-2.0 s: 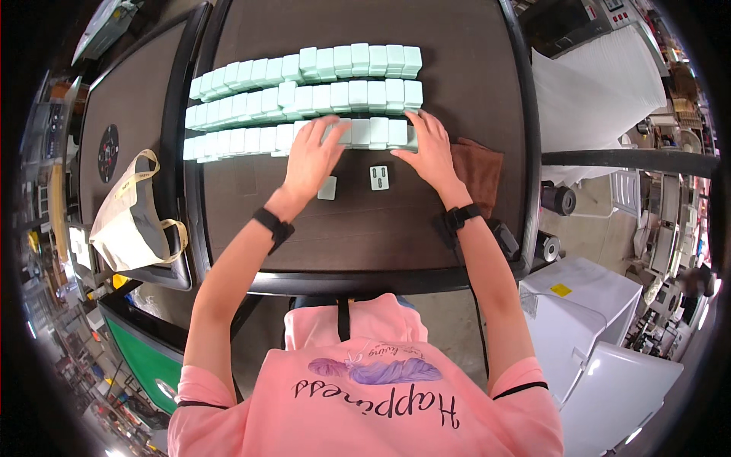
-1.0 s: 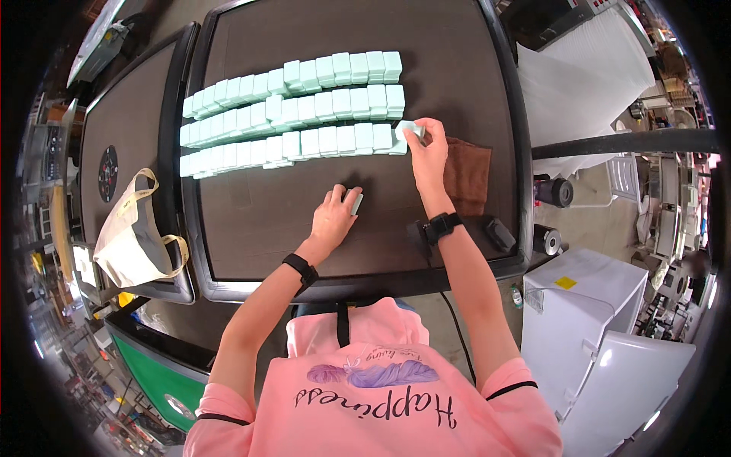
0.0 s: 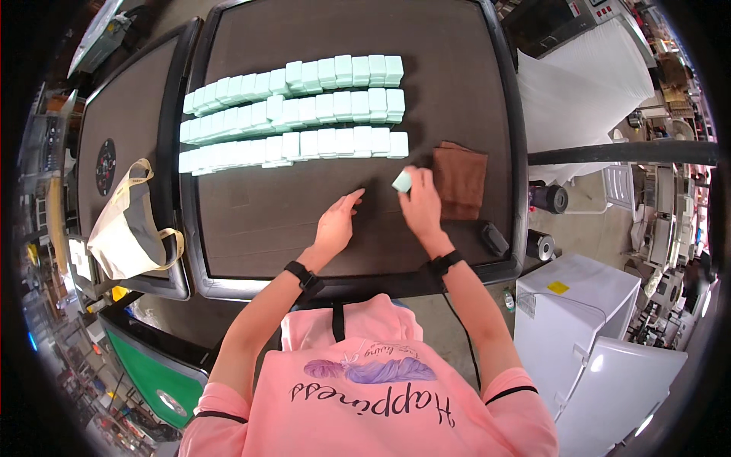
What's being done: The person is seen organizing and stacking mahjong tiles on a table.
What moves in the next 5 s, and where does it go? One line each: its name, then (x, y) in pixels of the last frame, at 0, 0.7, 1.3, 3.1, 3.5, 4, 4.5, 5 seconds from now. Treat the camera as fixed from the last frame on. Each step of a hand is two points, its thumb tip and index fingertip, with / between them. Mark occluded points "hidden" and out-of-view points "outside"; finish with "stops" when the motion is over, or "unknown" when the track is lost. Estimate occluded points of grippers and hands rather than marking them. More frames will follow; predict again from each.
cream tote bag with silver lining: (128, 231) (128, 231) (120, 241) (255, 275) (278, 254) (316, 257) (274, 259) (295, 251)
left hand: (348, 213)/(361, 190) (225, 230)/(228, 220) (117, 242)/(108, 224) (290, 247)/(293, 240) (344, 276)/(347, 271) (374, 277)/(374, 268) (286, 276)/(289, 264) (359, 232)/(362, 218)
right hand: (402, 192)/(407, 169) (431, 189)/(433, 165) (371, 210)/(364, 187) (324, 316)/(328, 317) (325, 314)/(326, 315) (342, 308)/(338, 308) (330, 301)/(328, 303) (343, 299)/(342, 306)

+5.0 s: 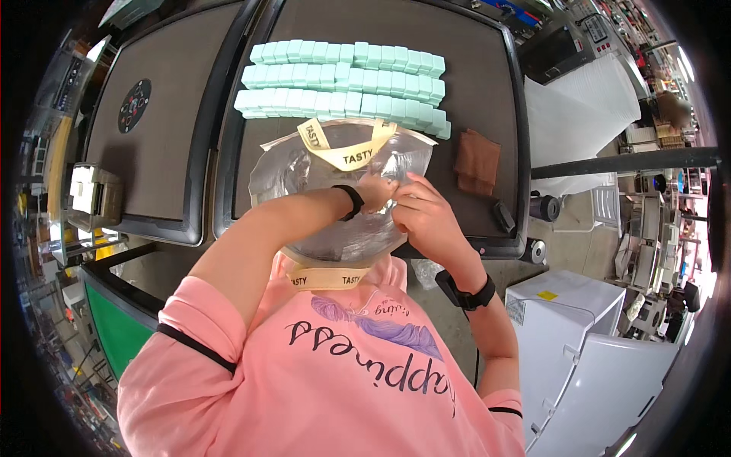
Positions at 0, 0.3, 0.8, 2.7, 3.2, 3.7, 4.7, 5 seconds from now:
cream tote bag with silver lining: (340, 194) (344, 185) (341, 181) (352, 163) stops
stack of mint green mahjong tiles: hidden hidden hidden (253, 107) (243, 105) (260, 76) (390, 160) (393, 160)
stack of mint green mahjong tiles: hidden hidden hidden (441, 125) (442, 126) (509, 120) (468, 197) (478, 123)
left hand: (384, 203)/(388, 191) (370, 180)/(374, 158) (373, 212)/(389, 184) (243, 114)/(254, 94) (244, 109)/(243, 97) (251, 108)/(270, 54) (378, 167)/(381, 143) (347, 152)/(360, 151)
right hand: (402, 219)/(403, 222) (398, 223)/(403, 227) (426, 192)/(411, 185) (437, 136)/(441, 110) (440, 135)/(442, 116) (494, 125)/(514, 108) (457, 204)/(477, 184) (463, 142)/(479, 98)

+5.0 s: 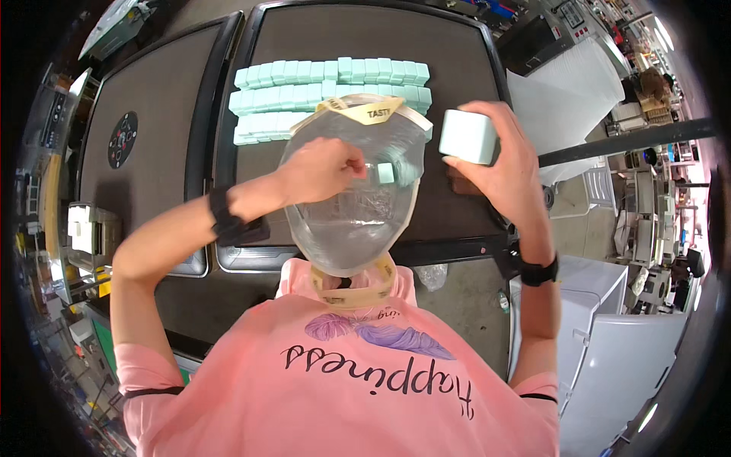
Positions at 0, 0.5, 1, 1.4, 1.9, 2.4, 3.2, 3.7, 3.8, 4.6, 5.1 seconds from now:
stack of mint green mahjong tiles: (468, 136) hidden hidden hidden hidden (373, 177) stops
stack of mint green mahjong tiles: hidden hidden hidden hidden (240, 132) (240, 132) (244, 125) (227, 103) (227, 86) hidden hidden
stack of mint green mahjong tiles: hidden hidden hidden hidden hidden (424, 129) (421, 119) (417, 124) (428, 121) (465, 227) (485, 154)
left hand: (343, 174)/(356, 172) (248, 239)/(255, 235) (258, 251)/(263, 244) (267, 251)/(271, 245) (234, 149)/(231, 127) (233, 156)/(232, 131) (241, 137)/(246, 111) (229, 115)/(223, 87) (231, 105)/(224, 65) (341, 185)/(344, 168) (347, 185)/(348, 174)
right hand: (456, 157)/(469, 114) (365, 190)/(361, 169) (385, 182)/(377, 168) (374, 187)/(364, 187) (343, 194)/(339, 182) (439, 138)/(443, 118) (423, 130)/(425, 109) (422, 132)/(424, 115) (430, 131)/(434, 115) (455, 231)/(472, 218) (472, 171)/(488, 136)

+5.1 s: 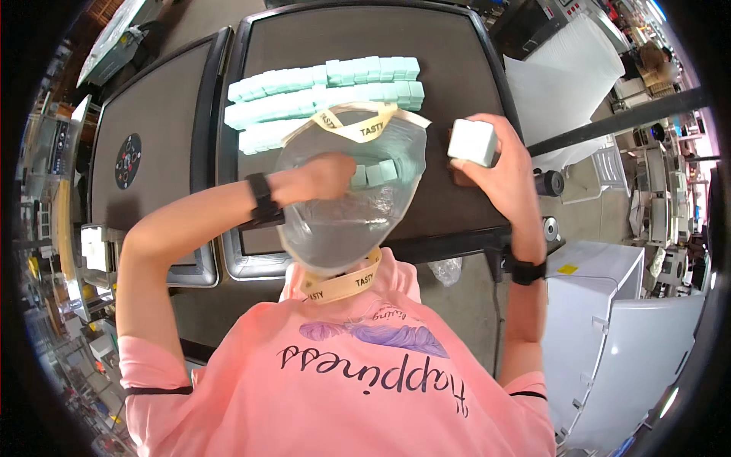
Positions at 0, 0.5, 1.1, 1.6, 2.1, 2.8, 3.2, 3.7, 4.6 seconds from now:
stack of mint green mahjong tiles: (246, 142) (246, 142) (246, 142) (254, 143) (223, 161) (234, 125) (340, 194) hidden hidden
stack of mint green mahjong tiles: hidden hidden hidden (404, 106) (412, 132) (403, 125) (423, 142) (464, 229) hidden
left hand: (342, 188)/(342, 177) (247, 221)/(252, 215) (246, 208)/(241, 191) (253, 157)/(249, 132) (227, 175)/(219, 154) (243, 147)/(231, 115) (323, 211)/(327, 183) (314, 188)/(320, 163) (256, 254)/(271, 246)
right hand: (461, 161)/(472, 122) (340, 191)/(329, 175) (351, 183)/(338, 162) (455, 64)/(451, 76) (415, 143)/(417, 123) (404, 135)/(406, 116) (418, 152)/(432, 134) (454, 232)/(472, 220) (321, 200)/(316, 189)

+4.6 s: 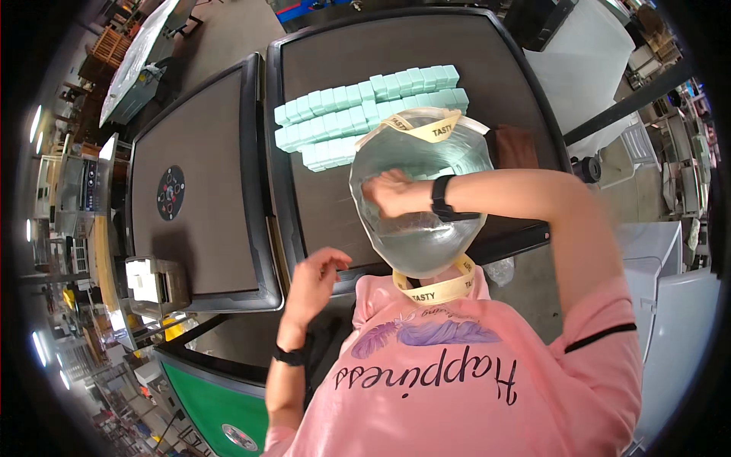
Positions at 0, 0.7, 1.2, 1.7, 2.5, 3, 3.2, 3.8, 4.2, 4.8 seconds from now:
stack of mint green mahjong tiles: (310, 158) (310, 158) (316, 158) (291, 170) (409, 138) (433, 216) (444, 206) (435, 207) (451, 199) (451, 199)
stack of mint green mahjong tiles: hidden hidden (459, 118) (447, 137) (440, 126) (504, 187) (515, 216) (518, 203) (525, 188) (391, 206)
left hand: (332, 269)/(347, 260) (310, 205)/(308, 182) (308, 175)/(306, 151) (291, 187)/(282, 164) (381, 177)/(375, 128) (423, 229)/(417, 211) (436, 218)/(434, 198) (409, 225)/(416, 214) (432, 220)/(431, 220) (338, 225)/(343, 221)
right hand: (387, 211)/(381, 201) (378, 201)/(374, 192) (497, 95)/(496, 97) (453, 147)/(448, 128) (442, 137)/(438, 116) (496, 190)/(512, 173) (507, 217)/(524, 203) (510, 206)/(524, 190) (516, 193)/(530, 172) (411, 219)/(390, 197)

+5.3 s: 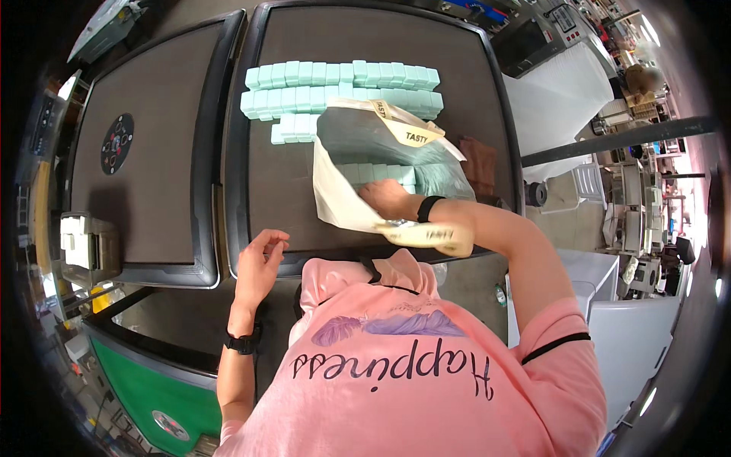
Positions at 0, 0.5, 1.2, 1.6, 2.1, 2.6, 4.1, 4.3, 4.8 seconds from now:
cream tote bag with silver lining: (383, 174) (383, 174) (382, 177) (382, 190) (382, 189) (380, 188) (391, 189) stops
stack of mint green mahjong tiles: (279, 133) (279, 133) (279, 133) (279, 133) (279, 133) (279, 133) (268, 143) stops
left hand: (279, 245)/(284, 237) (289, 248)/(293, 239) (384, 211)/(408, 195) (372, 250)/(392, 245) (372, 251)/(396, 239) (371, 250)/(394, 240) (270, 155)/(261, 134) (272, 155)/(267, 133) (274, 155)/(269, 128)
right hand: (374, 212)/(366, 196) (386, 207)/(382, 198) (370, 206)/(360, 194) (385, 195)/(375, 187) (382, 211)/(376, 205) (378, 209)/(381, 206) (406, 148)/(402, 130) stops

